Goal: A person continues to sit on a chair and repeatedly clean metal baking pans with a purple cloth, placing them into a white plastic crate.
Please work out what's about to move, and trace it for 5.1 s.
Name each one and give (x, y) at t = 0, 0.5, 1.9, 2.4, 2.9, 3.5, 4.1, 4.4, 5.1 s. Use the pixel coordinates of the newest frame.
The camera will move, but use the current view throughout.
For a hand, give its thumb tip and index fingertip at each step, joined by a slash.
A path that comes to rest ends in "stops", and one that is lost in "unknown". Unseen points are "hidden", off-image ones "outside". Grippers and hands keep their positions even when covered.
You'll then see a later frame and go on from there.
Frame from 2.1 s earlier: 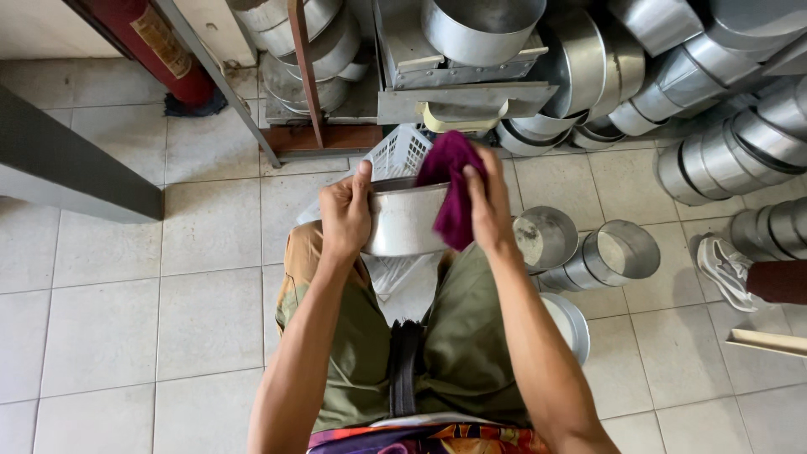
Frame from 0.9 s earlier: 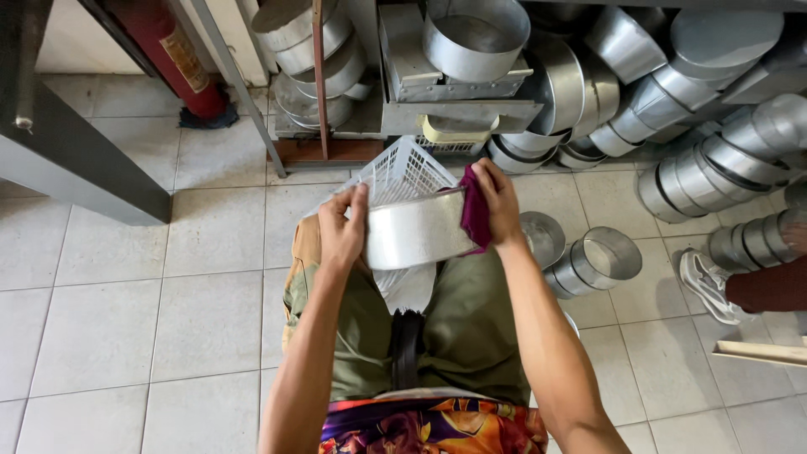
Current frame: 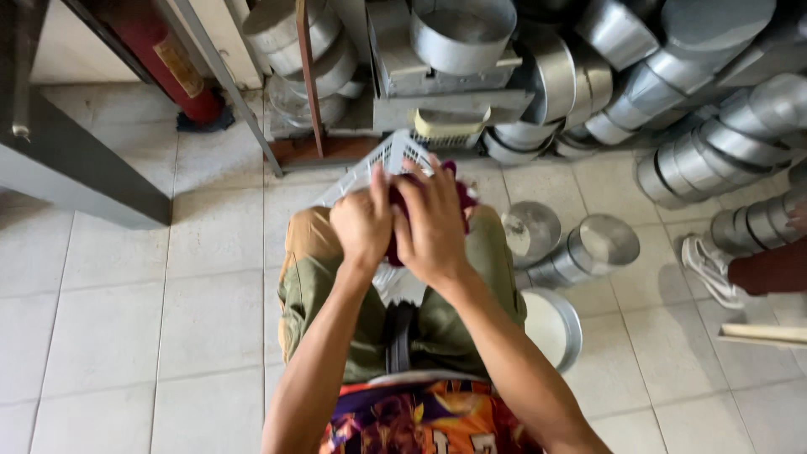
purple cloth: (429, 209) (442, 205) (429, 206) (465, 209) (422, 207) (432, 202) (460, 184) (507, 167) (413, 212)
left hand: (372, 165)/(380, 220) (381, 172)/(388, 216) (376, 184)/(379, 216) (360, 192)/(362, 216) (372, 180)/(374, 218) (375, 190)/(381, 230) (343, 191)/(342, 236) (328, 191)/(324, 235) (377, 193)/(376, 236)
right hand: (403, 195)/(401, 169) (390, 208)/(387, 182) (395, 199)/(393, 158) (451, 163)/(457, 197) (424, 170)/(422, 140) (415, 182)/(451, 123) (467, 151)/(458, 151) (547, 117)/(528, 131) (405, 223)/(392, 205)

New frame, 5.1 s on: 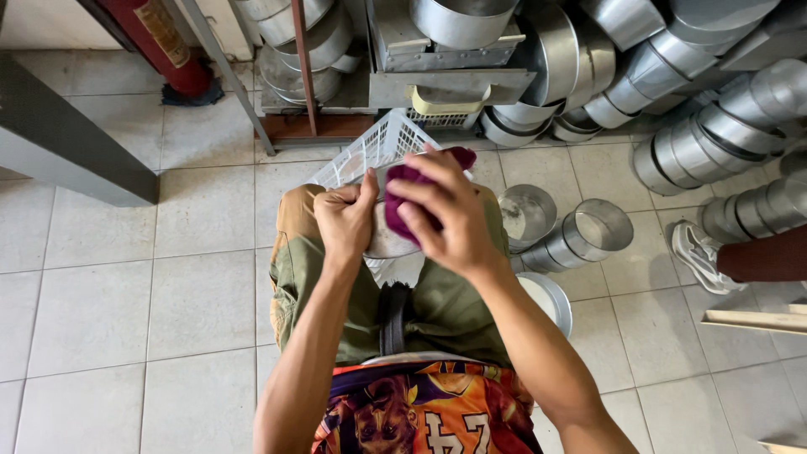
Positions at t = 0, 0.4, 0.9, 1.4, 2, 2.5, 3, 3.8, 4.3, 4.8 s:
round metal baking pan: (388, 219) (403, 224) (394, 214) (402, 202) (433, 214) (415, 209) (403, 213) (383, 249) (388, 251) (418, 206)
purple cloth: (412, 193) (454, 185) (443, 191) (437, 190) (482, 186) (458, 189) (445, 186) (431, 250) (457, 207) (460, 207)
left hand: (374, 173)/(373, 218) (337, 169)/(341, 208) (395, 167)/(400, 195) (388, 174)/(388, 207) (393, 187)/(385, 208) (387, 169)/(380, 217) (365, 176)/(357, 222) (363, 216)/(362, 245) (312, 200)/(322, 217) (426, 217)/(390, 206)
right hand: (404, 204)/(390, 185) (462, 157)/(450, 165) (404, 200)/(387, 172) (405, 213)/(396, 176) (485, 152)/(481, 189) (460, 180)/(448, 151) (452, 180)/(439, 162) (375, 256)/(364, 231) (447, 182)/(434, 167) (445, 195)/(458, 197)

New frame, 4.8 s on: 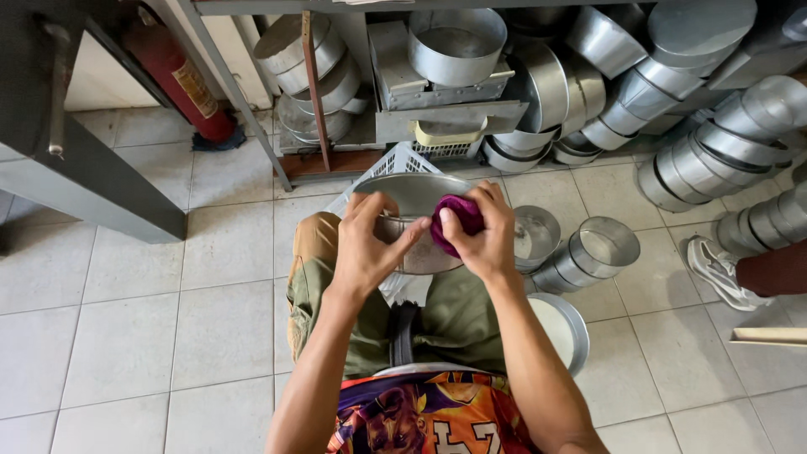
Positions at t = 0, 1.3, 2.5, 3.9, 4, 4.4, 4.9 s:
round metal baking pan: (417, 223) (421, 267) (403, 237) (418, 233) (417, 229) (411, 224) (407, 241)
purple cloth: (456, 222) (442, 216) (474, 209) (469, 223) (471, 224) (426, 236) (415, 259)
left hand: (425, 232)/(392, 225) (374, 258)/(362, 285) (392, 253)/(368, 217) (401, 262)/(384, 217) (399, 263)/(381, 212) (380, 246)/(367, 197) (359, 258)/(352, 216)
right hand: (442, 212)/(454, 214) (461, 208)/(446, 203) (525, 197)/(508, 177) (436, 250)/(432, 232) (440, 248)/(431, 236) (419, 255)/(425, 246) (418, 254)/(410, 241)

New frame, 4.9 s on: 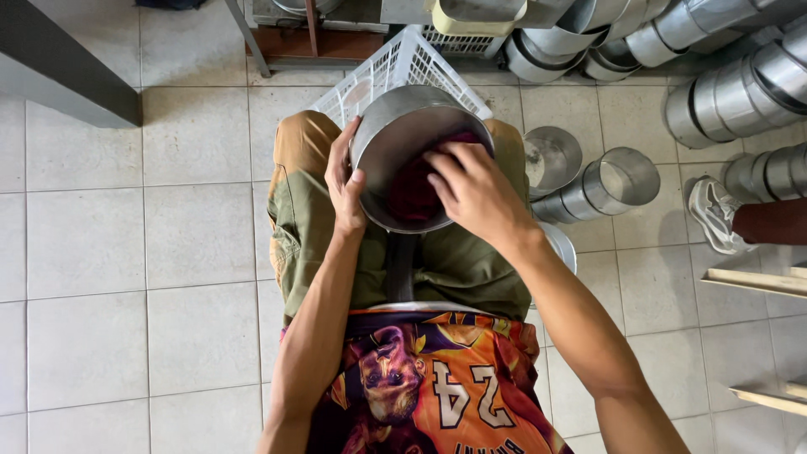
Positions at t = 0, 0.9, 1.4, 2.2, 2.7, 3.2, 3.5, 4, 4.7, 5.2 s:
round metal baking pan: (420, 159) (411, 158) (415, 154) (412, 150) (420, 117) (416, 133) (420, 130) (403, 138) (399, 130) (439, 124)
purple cloth: (426, 182) (426, 188) (365, 153) (388, 200) (400, 171) (396, 195) (435, 136) (393, 188) (364, 179) (402, 175)
left hand: (359, 175)/(351, 117) (347, 158)/(351, 112) (339, 139)/(356, 120) (349, 146)/(352, 106) (383, 154)/(353, 118) (390, 162)/(355, 119) (395, 167)/(354, 121) (376, 164)/(340, 126) (334, 135)/(331, 111) (392, 144)/(369, 101)
right hand: (430, 175)/(423, 159) (406, 203)/(414, 202) (364, 160)/(370, 128) (389, 225)/(366, 192) (398, 190)/(383, 168) (376, 221)/(386, 179) (414, 176)/(424, 152) (386, 196)/(386, 182) (355, 211)/(348, 164) (405, 188)/(394, 159)

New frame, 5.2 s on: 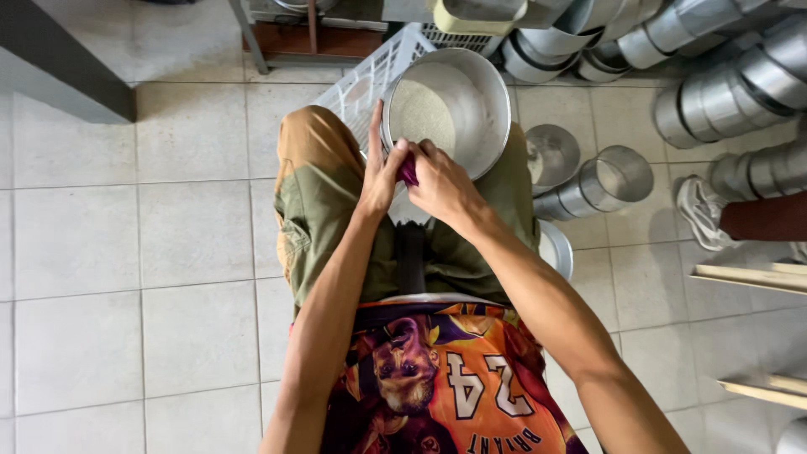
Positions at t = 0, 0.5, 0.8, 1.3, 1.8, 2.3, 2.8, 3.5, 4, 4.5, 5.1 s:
round metal baking pan: (446, 116) (444, 126) (419, 134) (425, 139) (435, 140) (440, 146) (445, 157) (440, 155) (439, 161) (423, 149) (449, 160)
purple cloth: (407, 168) (399, 93) (401, 189) (378, 115) (404, 184) (394, 179) (418, 126) (401, 135) (403, 202) (408, 199) (407, 178)
left hand: (402, 135)/(378, 93) (371, 120)/(388, 105) (354, 112)/(367, 91) (358, 117)/(369, 101) (370, 119)/(368, 86) (386, 133)/(387, 98) (395, 127)/(403, 102) (390, 130)/(400, 104) (394, 134)/(406, 104) (363, 127)/(370, 91) (402, 131)/(409, 102)
right hand: (411, 181)/(399, 152) (394, 113)/(404, 75) (414, 196)/(396, 195) (376, 122)/(380, 104) (400, 206)/(396, 176) (401, 189)/(389, 171) (404, 126)/(421, 117) (399, 133)/(403, 124) (405, 207)/(393, 184) (407, 224)/(397, 189) (400, 183)/(396, 163)

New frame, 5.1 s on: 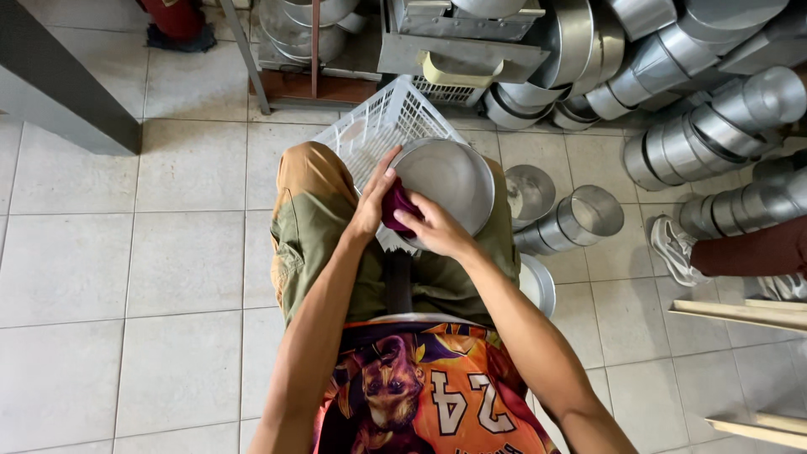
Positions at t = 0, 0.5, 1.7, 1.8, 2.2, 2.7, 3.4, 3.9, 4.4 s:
round metal baking pan: (436, 192) (426, 188) (435, 191) (433, 188) (431, 187) (432, 192) (427, 194) (419, 165) (404, 171)
purple cloth: (398, 207) (396, 221) (415, 156) (424, 151) (417, 225) (421, 160) (416, 150) (436, 164) (410, 192)
left hand: (395, 165)/(401, 140) (390, 161)/(393, 139) (397, 162)/(398, 144) (398, 163)/(398, 144) (394, 158)/(397, 140) (392, 162)/(396, 142) (380, 169)/(389, 167) (376, 156)/(373, 133) (323, 151)/(331, 131)
right hand: (392, 212)/(389, 194) (400, 224)/(388, 209) (439, 175)/(434, 174) (449, 175)/(449, 174) (419, 230)/(408, 219) (428, 146)/(431, 152) (429, 185)/(425, 181) (430, 187)/(433, 177) (391, 211)/(393, 197)

